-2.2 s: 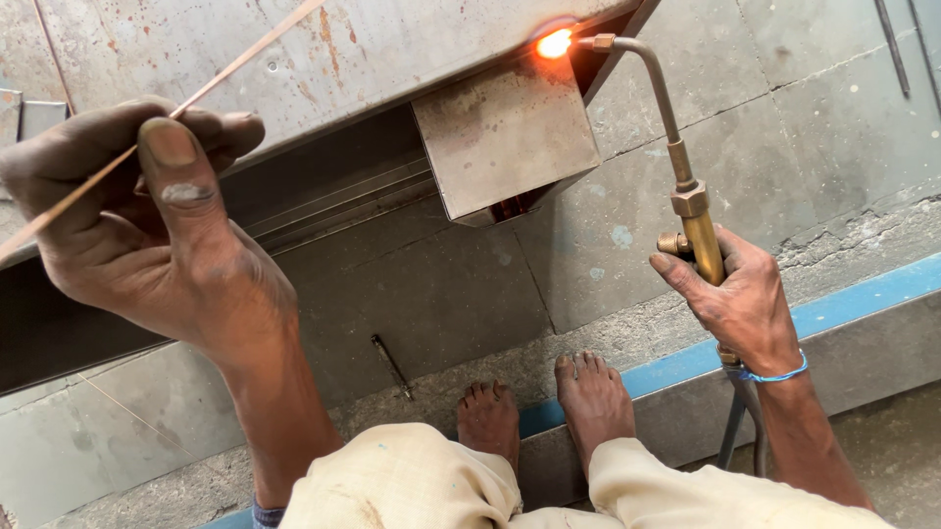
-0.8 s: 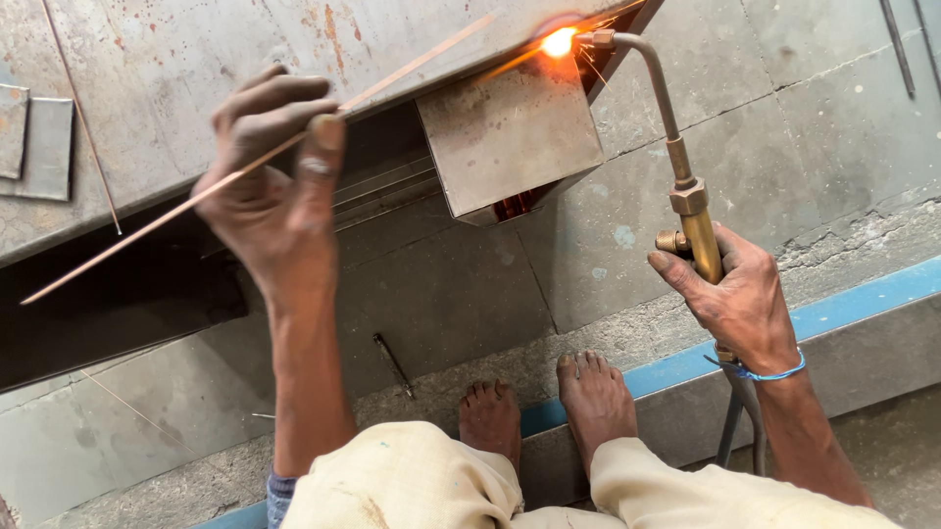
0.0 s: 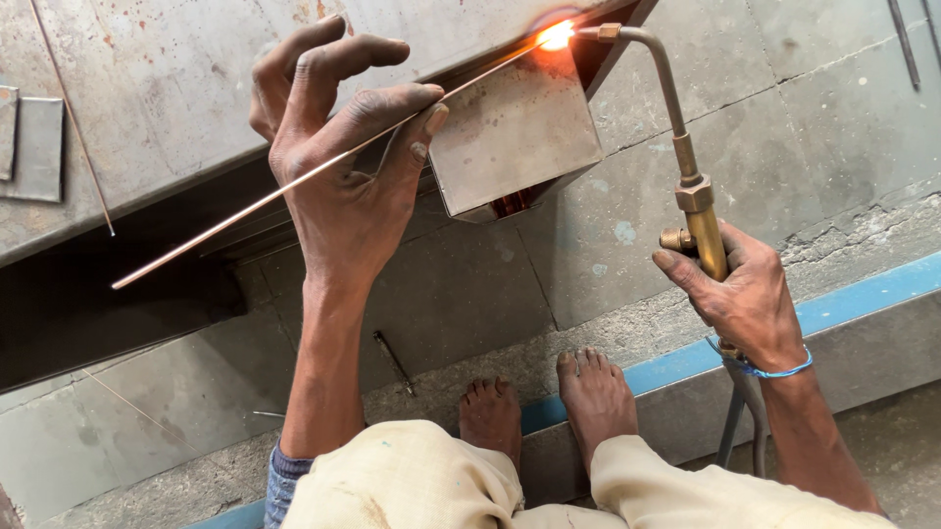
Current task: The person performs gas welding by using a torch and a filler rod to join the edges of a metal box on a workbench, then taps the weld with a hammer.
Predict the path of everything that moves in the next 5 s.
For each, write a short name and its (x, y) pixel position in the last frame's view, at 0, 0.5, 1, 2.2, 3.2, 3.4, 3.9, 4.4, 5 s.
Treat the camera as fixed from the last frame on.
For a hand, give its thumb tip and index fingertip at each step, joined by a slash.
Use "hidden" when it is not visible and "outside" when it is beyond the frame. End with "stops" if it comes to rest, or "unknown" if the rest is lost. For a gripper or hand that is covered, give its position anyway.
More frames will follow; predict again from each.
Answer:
thin copper filler rod: (326, 165) (361, 193) (389, 195) (355, 182) (359, 185) (362, 183) (362, 180) (366, 174) (366, 171)
left hand: (449, 110)/(439, 104) (483, 121)/(471, 111) (497, 119)/(485, 116) (467, 116)/(457, 109) (470, 119)/(456, 113) (470, 119)/(460, 112) (473, 117)/(458, 107) stops

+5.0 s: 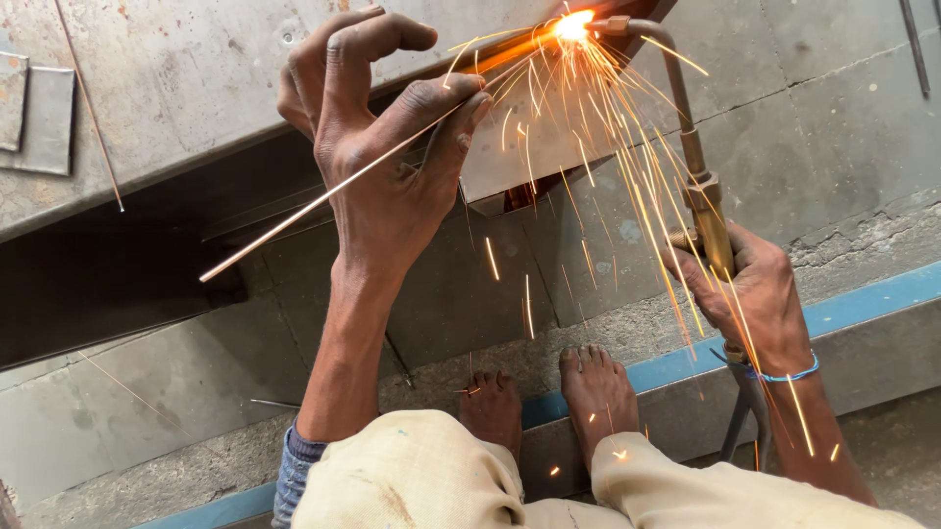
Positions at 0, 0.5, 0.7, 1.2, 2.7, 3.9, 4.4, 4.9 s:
thin copper filler rod: (379, 160) (382, 161) (383, 161) (389, 164) (400, 158) (416, 159) (406, 153) (409, 149)
left hand: (491, 104)/(477, 92) (493, 106)/(478, 92) (495, 105)/(480, 90) (505, 104)/(488, 94) (510, 98)/(496, 87) (523, 98)/(507, 84) (511, 95)/(497, 78) (512, 94)/(500, 81)

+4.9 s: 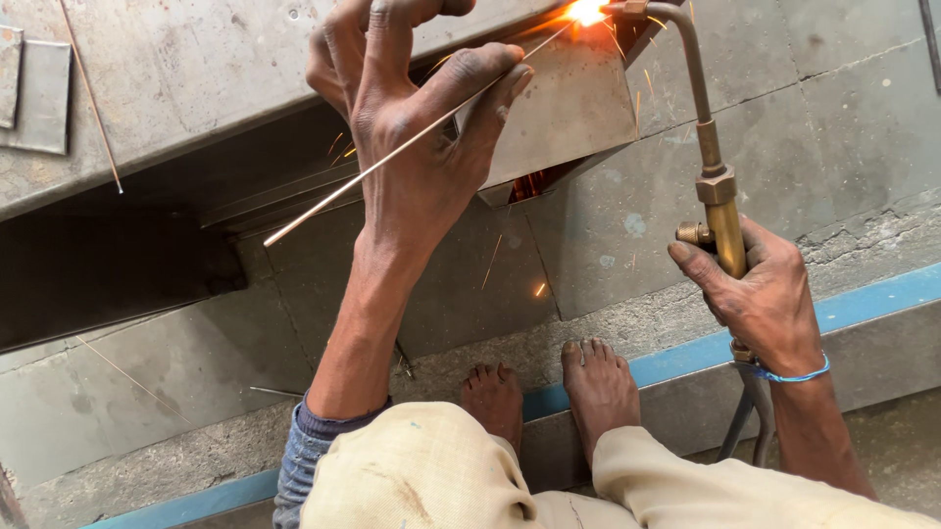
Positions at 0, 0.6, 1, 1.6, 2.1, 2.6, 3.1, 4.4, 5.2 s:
thin copper filler rod: (418, 135) (417, 135) (419, 139) (421, 137) (425, 135) (427, 137) (436, 132) (136, 155) (133, 142)
left hand: (526, 80)/(514, 66) (524, 82)/(512, 67) (528, 80)/(512, 66) (529, 80)/(512, 67) (529, 77)/(514, 66) (530, 73)/(518, 62) (527, 73)/(520, 65) (135, 142)/(151, 109) (137, 157)/(128, 140)

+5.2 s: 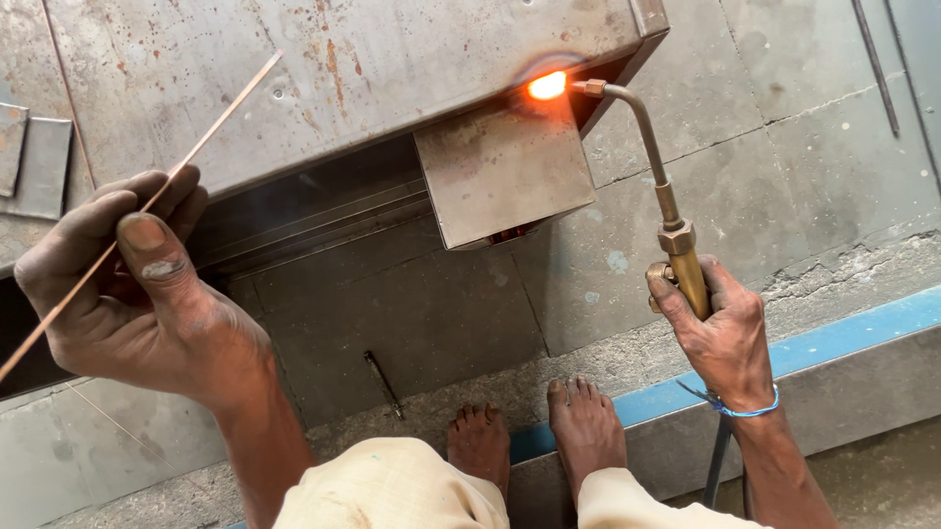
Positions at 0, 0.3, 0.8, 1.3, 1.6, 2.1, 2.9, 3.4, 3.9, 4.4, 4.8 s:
brass gas welding torch: (676, 238) (679, 237) (680, 235) (682, 233) (685, 236) (687, 230) (928, 229) (671, 228) (662, 204) (655, 204) (652, 200)
thin copper filler rod: (140, 215) (148, 217) (154, 222) (137, 231) (137, 237) (136, 238) (145, 208) (197, 218) (277, 177) (269, 177) (270, 176)
left hand: (144, 230)/(134, 211) (146, 239)/(139, 219) (143, 242)/(146, 236) (140, 234)/(167, 221) (149, 235)/(167, 222) (151, 238)/(162, 226) (130, 247)/(134, 229) (242, 193)/(236, 185) (316, 168)/(305, 160) (307, 171)/(300, 164) (314, 166)/(303, 163)
right hand: (650, 285)/(662, 279) (652, 283)/(665, 281) (651, 283)/(664, 276) (653, 281)/(666, 277) (653, 283)/(666, 278) (656, 281)/(670, 287) (566, 406)/(571, 388) (679, 297)/(700, 264) (664, 273)/(682, 249) (656, 275)/(677, 254) (653, 274)/(675, 254)

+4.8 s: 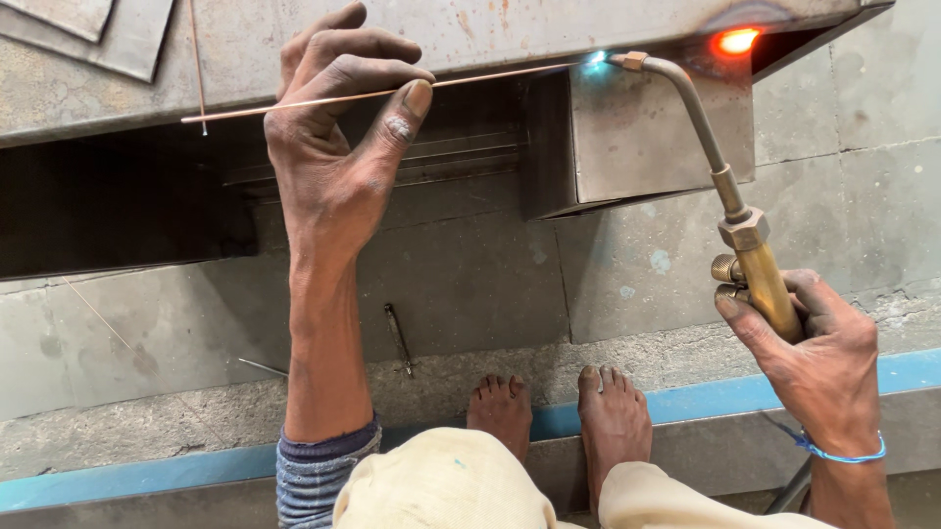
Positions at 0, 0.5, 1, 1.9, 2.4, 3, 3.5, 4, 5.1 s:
brass gas welding torch: (744, 229) (742, 229) (743, 227) (741, 227) (741, 228) (721, 242) (718, 248) (716, 248) (718, 238)
thin copper filler rod: (379, 94) (386, 87) (387, 85) (391, 83) (394, 87) (396, 94) (398, 96) (399, 98) (397, 83)
left hand: (432, 97)/(421, 89) (436, 94)/(427, 86) (440, 93)/(431, 90) (444, 90)/(434, 80) (451, 92)/(440, 81) (454, 99)/(445, 85) (455, 103)/(445, 91) (458, 105)/(447, 94) (451, 86)/(441, 82)
right hand: (725, 305)/(750, 291) (727, 304)/(753, 287) (728, 303)/(754, 286) (723, 302)/(750, 287) (721, 303)/(747, 287) (690, 320)/(703, 316) (687, 322)/(703, 317) (687, 322)/(704, 315) (690, 320)/(704, 305)

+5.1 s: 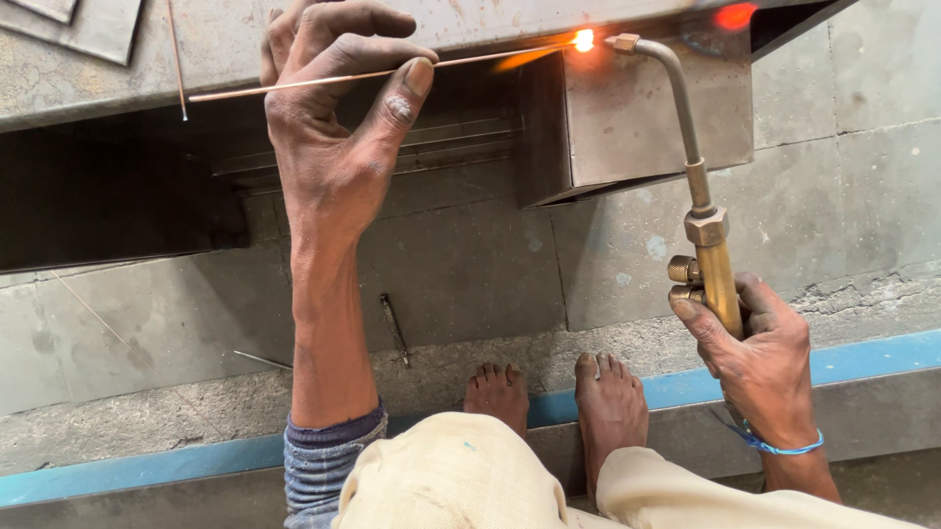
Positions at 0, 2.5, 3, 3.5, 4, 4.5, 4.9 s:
brass gas welding torch: (706, 226) (796, 215) (831, 252) (781, 269) (702, 259) stops
thin copper filler rod: (382, 73) hidden hidden (371, 75) (389, 79) (398, 82) (400, 86)
right hand: (679, 308)/(693, 293) (756, 264)/(760, 235) (803, 278)/(795, 253) (734, 356)/(738, 332) (675, 346)/(682, 327) stops

